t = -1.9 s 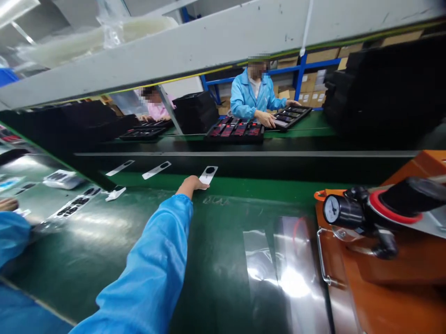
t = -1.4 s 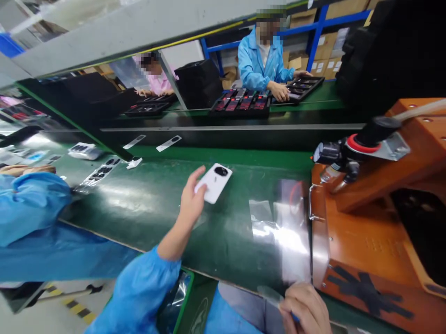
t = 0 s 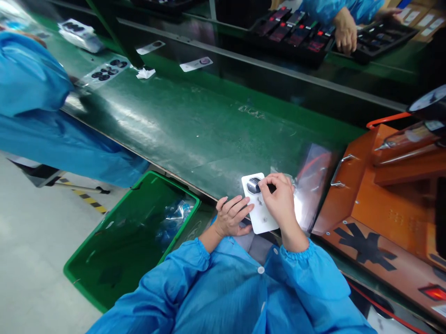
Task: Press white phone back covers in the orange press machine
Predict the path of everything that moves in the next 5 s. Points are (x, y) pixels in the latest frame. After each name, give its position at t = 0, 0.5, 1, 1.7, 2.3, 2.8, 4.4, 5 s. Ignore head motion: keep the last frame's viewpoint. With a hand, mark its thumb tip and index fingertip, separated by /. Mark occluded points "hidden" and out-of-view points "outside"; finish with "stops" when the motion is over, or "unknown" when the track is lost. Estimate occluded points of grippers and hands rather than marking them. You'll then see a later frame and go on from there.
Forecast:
white phone back cover: (260, 203) (261, 203) (261, 204) outside outside outside outside outside
left hand: (252, 226)/(252, 208) (252, 224)/(252, 208) (251, 223)/(253, 208) (260, 216)/(268, 203) (260, 198)/(258, 203) (260, 199)/(256, 203) (281, 210)/(286, 204) (267, 175)/(270, 167)
right hand: (263, 182)/(261, 187) (264, 182)/(263, 186) (264, 182)/(264, 183) (410, 312)/(407, 291) outside (439, 255)/outside unknown

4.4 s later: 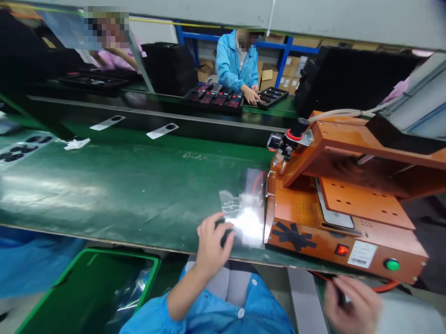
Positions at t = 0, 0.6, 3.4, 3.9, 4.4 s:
white phone back cover: (162, 131) (162, 131) hidden hidden (209, 238)
clear film backing sheet: (231, 209) (219, 207) (239, 201) stops
left hand: (231, 232)/(234, 225) (216, 204)/(218, 197) unknown

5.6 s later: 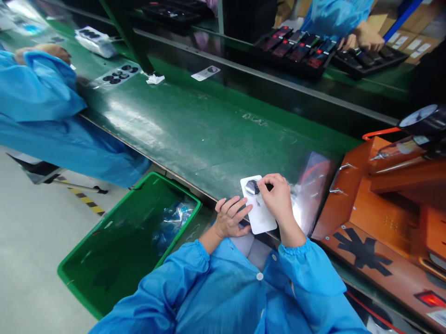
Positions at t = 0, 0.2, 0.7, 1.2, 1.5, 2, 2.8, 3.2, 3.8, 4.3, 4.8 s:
white phone back cover: (259, 204) (258, 204) (259, 204) (263, 209) (269, 212) stops
round clear protective film: (252, 187) (252, 188) hidden hidden hidden (287, 224) (268, 231) (267, 229) stops
left hand: (251, 227)/(251, 207) (251, 226)/(251, 208) (250, 228)/(251, 207) (248, 227)/(249, 208) (239, 220)/(242, 209) (277, 227)/(279, 224) (266, 221)/(273, 225) (264, 220)/(270, 228) (258, 216)/(261, 232) (261, 220)/(267, 221) (265, 220)/(269, 224)

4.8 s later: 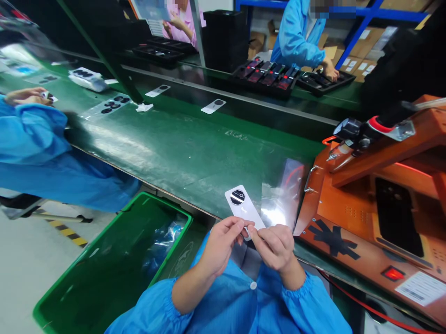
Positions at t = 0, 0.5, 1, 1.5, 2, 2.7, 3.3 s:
round clear protective film: (247, 228) (246, 229) (236, 197) (235, 196) (235, 196) (236, 197) hidden
left hand: (245, 221)/(251, 225) (241, 220)/(248, 228) (229, 224)/(231, 211) (236, 229)/(232, 214) (235, 230)/(231, 214) (235, 229)/(232, 212) (232, 228)/(228, 209)
right hand: (256, 232)/(249, 234) (256, 232)/(248, 235) (243, 191)/(241, 196) (241, 191)/(241, 195) (243, 190)/(242, 194) (242, 191)/(242, 194) (247, 239)/(240, 225)

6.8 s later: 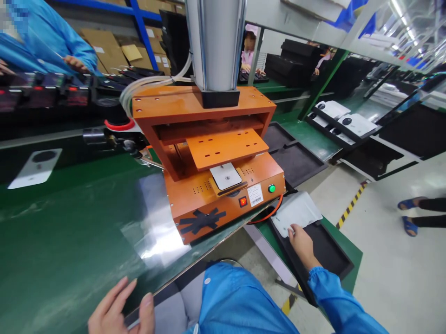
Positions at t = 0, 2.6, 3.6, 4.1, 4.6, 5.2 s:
white phone back cover: (36, 168) (73, 157) (19, 279) stops
clear film backing sheet: (139, 241) (139, 241) (112, 246) (130, 241) (144, 237) (143, 243)
left hand: (151, 292)/(140, 281) (51, 161)/(54, 166) (125, 300)/(121, 270) (122, 266)/(116, 243) (110, 242)/(101, 232) (105, 244)/(107, 241)
right hand: (292, 229)/(292, 230) (189, 260)/(184, 265) (184, 261)/(180, 261) (184, 260)/(179, 262) (130, 276)/(124, 279) (102, 245)/(103, 247)

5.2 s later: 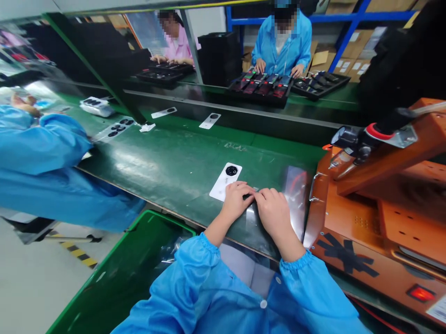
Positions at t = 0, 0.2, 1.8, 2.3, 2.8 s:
white phone back cover: (210, 121) (210, 121) (210, 121) (225, 118) (239, 139)
clear film backing sheet: (253, 208) (253, 208) (269, 204) stops
round clear protective film: hidden (257, 190) hidden hidden (263, 244)
left hand: (254, 195)/(256, 195) (256, 197)/(258, 196) (269, 175)/(270, 159) (225, 124)/(217, 125) (223, 147)/(225, 139)
right hand: (258, 197)/(257, 198) (261, 198)/(261, 199) (281, 249)/(276, 252) unknown

